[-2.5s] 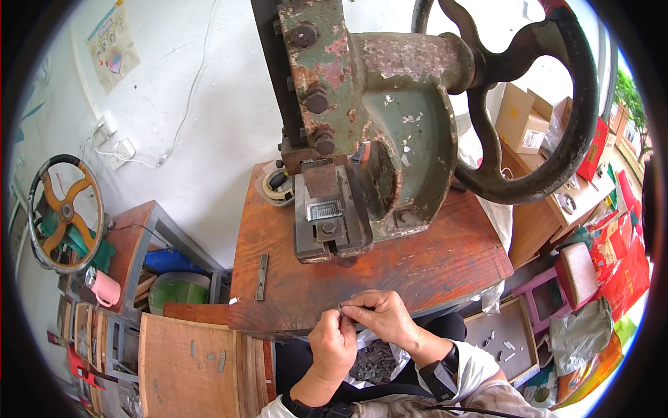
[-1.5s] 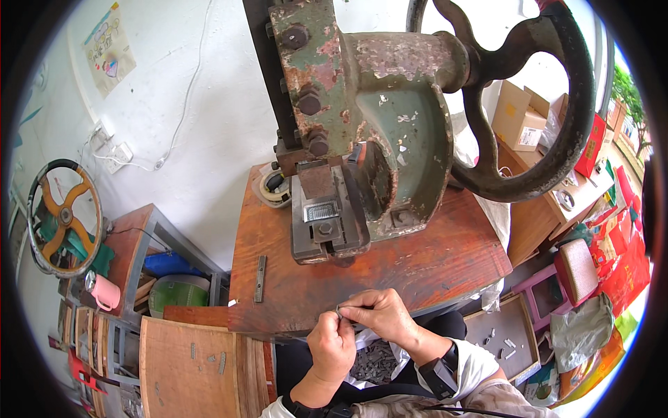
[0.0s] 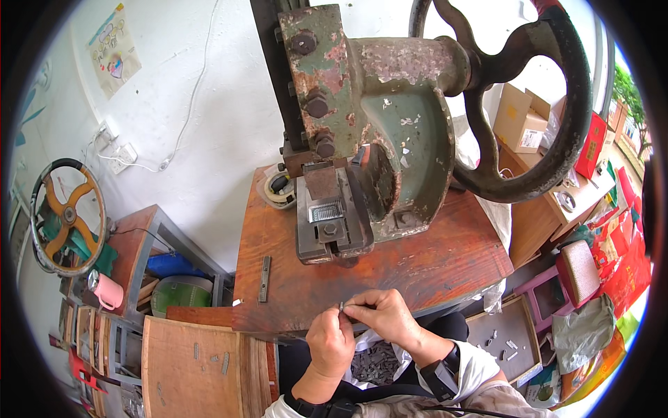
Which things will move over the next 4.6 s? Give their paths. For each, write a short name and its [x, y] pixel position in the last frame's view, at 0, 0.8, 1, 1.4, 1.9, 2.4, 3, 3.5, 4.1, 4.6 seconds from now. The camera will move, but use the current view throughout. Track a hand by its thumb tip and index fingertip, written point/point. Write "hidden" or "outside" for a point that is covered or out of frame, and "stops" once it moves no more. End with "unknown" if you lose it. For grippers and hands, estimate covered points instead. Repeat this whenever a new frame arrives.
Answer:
ribbed grey metal plate: [341, 307] [340, 307] [342, 306] [345, 311] [342, 320] [356, 330] [359, 328] [339, 310] stops
left hand: [341, 315]/[340, 309] [343, 315]/[340, 309] [345, 313]/[340, 306] [343, 312]/[342, 306] [340, 321]/[341, 320] [341, 335]/[350, 331] [349, 332]/[360, 327] [339, 317]/[351, 316] stops
right hand: [348, 310]/[345, 307] [347, 306]/[343, 307] [348, 304]/[345, 306] [351, 306]/[350, 292] [355, 316]/[351, 311] [368, 327]/[362, 323] [369, 320]/[362, 315] [360, 318]/[354, 310] [358, 322]/[351, 315] [355, 323]/[352, 315]

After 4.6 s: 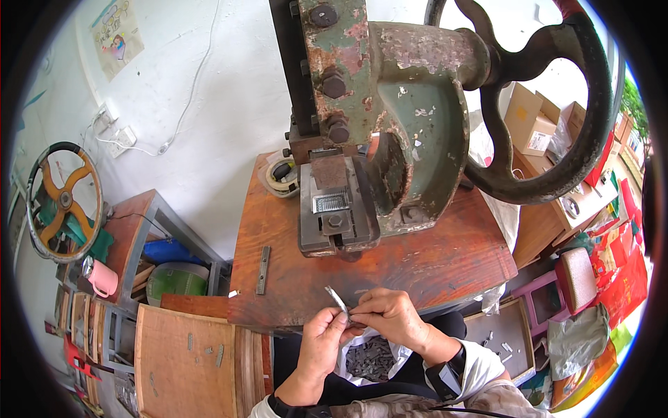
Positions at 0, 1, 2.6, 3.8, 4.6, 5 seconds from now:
ribbed grey metal plate: [338, 302] [341, 302] [346, 297] [356, 296] stops

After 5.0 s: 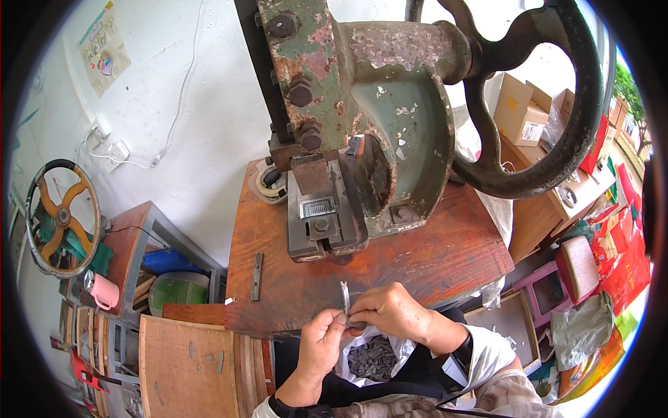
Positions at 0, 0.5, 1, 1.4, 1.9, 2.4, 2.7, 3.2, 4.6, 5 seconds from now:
ribbed grey metal plate: [345, 299] [349, 298] [343, 300] [347, 301] [351, 300] [351, 302] [350, 301] [351, 301] [358, 307] [346, 298]
left hand: [342, 316]/[352, 319] [343, 316]/[353, 318] [339, 313]/[351, 315] [343, 316]/[355, 317] [348, 318]/[359, 313] [349, 324]/[356, 314] [349, 324]/[347, 304] [349, 322]/[341, 302] [341, 323]/[341, 299] [308, 301]/[322, 289]
right hand: [355, 319]/[353, 313] [356, 325]/[355, 318] [360, 319]/[356, 312] [360, 321]/[355, 315] [361, 320]/[359, 313] [359, 322]/[357, 315] [359, 323]/[353, 315] [355, 321]/[353, 313] [392, 290]/[391, 270] [370, 301]/[371, 293]

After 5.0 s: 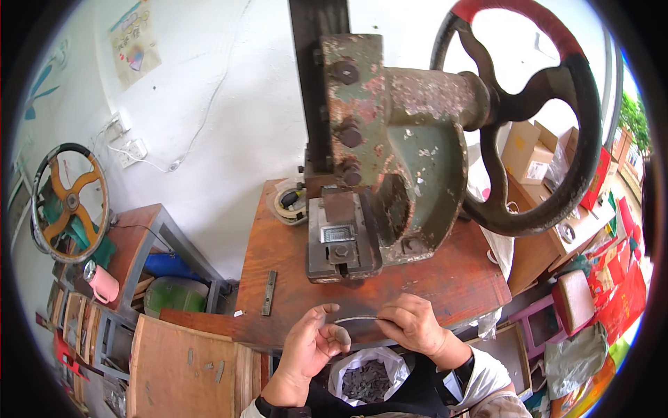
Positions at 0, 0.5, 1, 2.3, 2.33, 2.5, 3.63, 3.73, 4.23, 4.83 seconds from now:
ribbed grey metal plate: [357, 319] [357, 233] hidden hidden hidden hidden [339, 234] [339, 234] [334, 232] hidden
left hand: [321, 319]/[335, 309] [329, 261]/[323, 246] [346, 230]/[345, 222] [350, 232]/[348, 219] [349, 232]/[348, 219] [349, 231]/[349, 221] [348, 240]/[349, 225] [349, 240]/[348, 224] [343, 233]/[344, 217] [343, 233]/[341, 229]
right hand: [379, 323]/[381, 315] [354, 238]/[361, 239] [354, 232]/[366, 234] [394, 271]/[400, 270] [393, 271]/[399, 270] [391, 273]/[396, 271] [386, 276]/[388, 272] [386, 277]/[389, 273] [386, 278]/[388, 273] [382, 280]/[383, 275]

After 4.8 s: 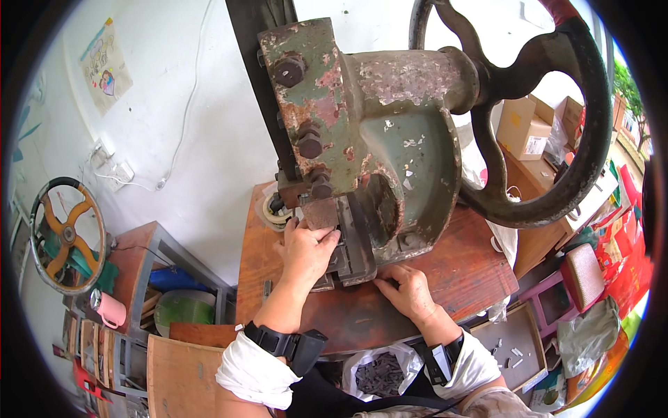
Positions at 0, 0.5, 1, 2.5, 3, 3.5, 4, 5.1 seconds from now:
ribbed grey metal plate: hidden hidden hidden hidden outside [266, 357] [307, 315] [327, 235]
left hand: [333, 236]/[332, 231] [332, 236]/[333, 220] [342, 232]/[341, 211] outside outside [264, 361]/[258, 353] [309, 324]/[293, 318] [314, 224]/[312, 219]
right hand: [380, 281]/[380, 275] [380, 281]/[380, 274] [377, 283]/[380, 278] [398, 260]/[397, 255] [396, 269]/[396, 264] [381, 284]/[382, 280] [375, 289]/[377, 286] [373, 292]/[376, 285]

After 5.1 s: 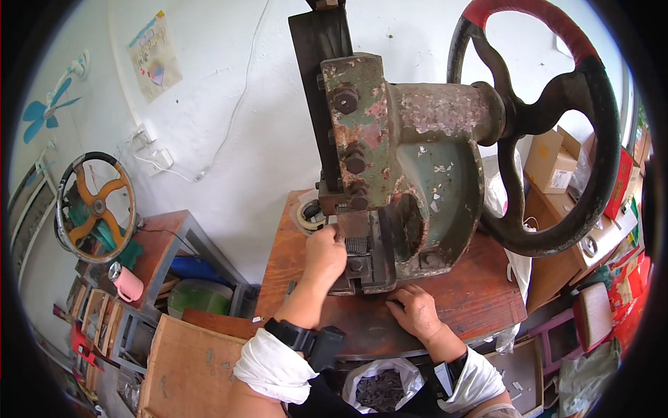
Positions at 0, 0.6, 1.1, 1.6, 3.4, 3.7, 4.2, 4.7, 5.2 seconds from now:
ribbed grey metal plate: [356, 246] [361, 246] [367, 244] hidden [355, 244] [360, 246] [318, 295] [348, 326] [353, 322]
black handwheel with red grip: [529, 118] [529, 118] [529, 118] [565, 118] [457, 109] [546, 120] [539, 117] stops
left hand: [345, 234]/[344, 230] [344, 247]/[345, 233] [353, 246]/[353, 232] [357, 248]/[357, 239] [363, 249]/[345, 239] [361, 245]/[343, 239] [318, 306]/[310, 297] [351, 339]/[335, 310] [349, 341]/[338, 322]
right hand: [391, 304]/[394, 299] [396, 271]/[401, 265] [367, 254]/[379, 240] unknown

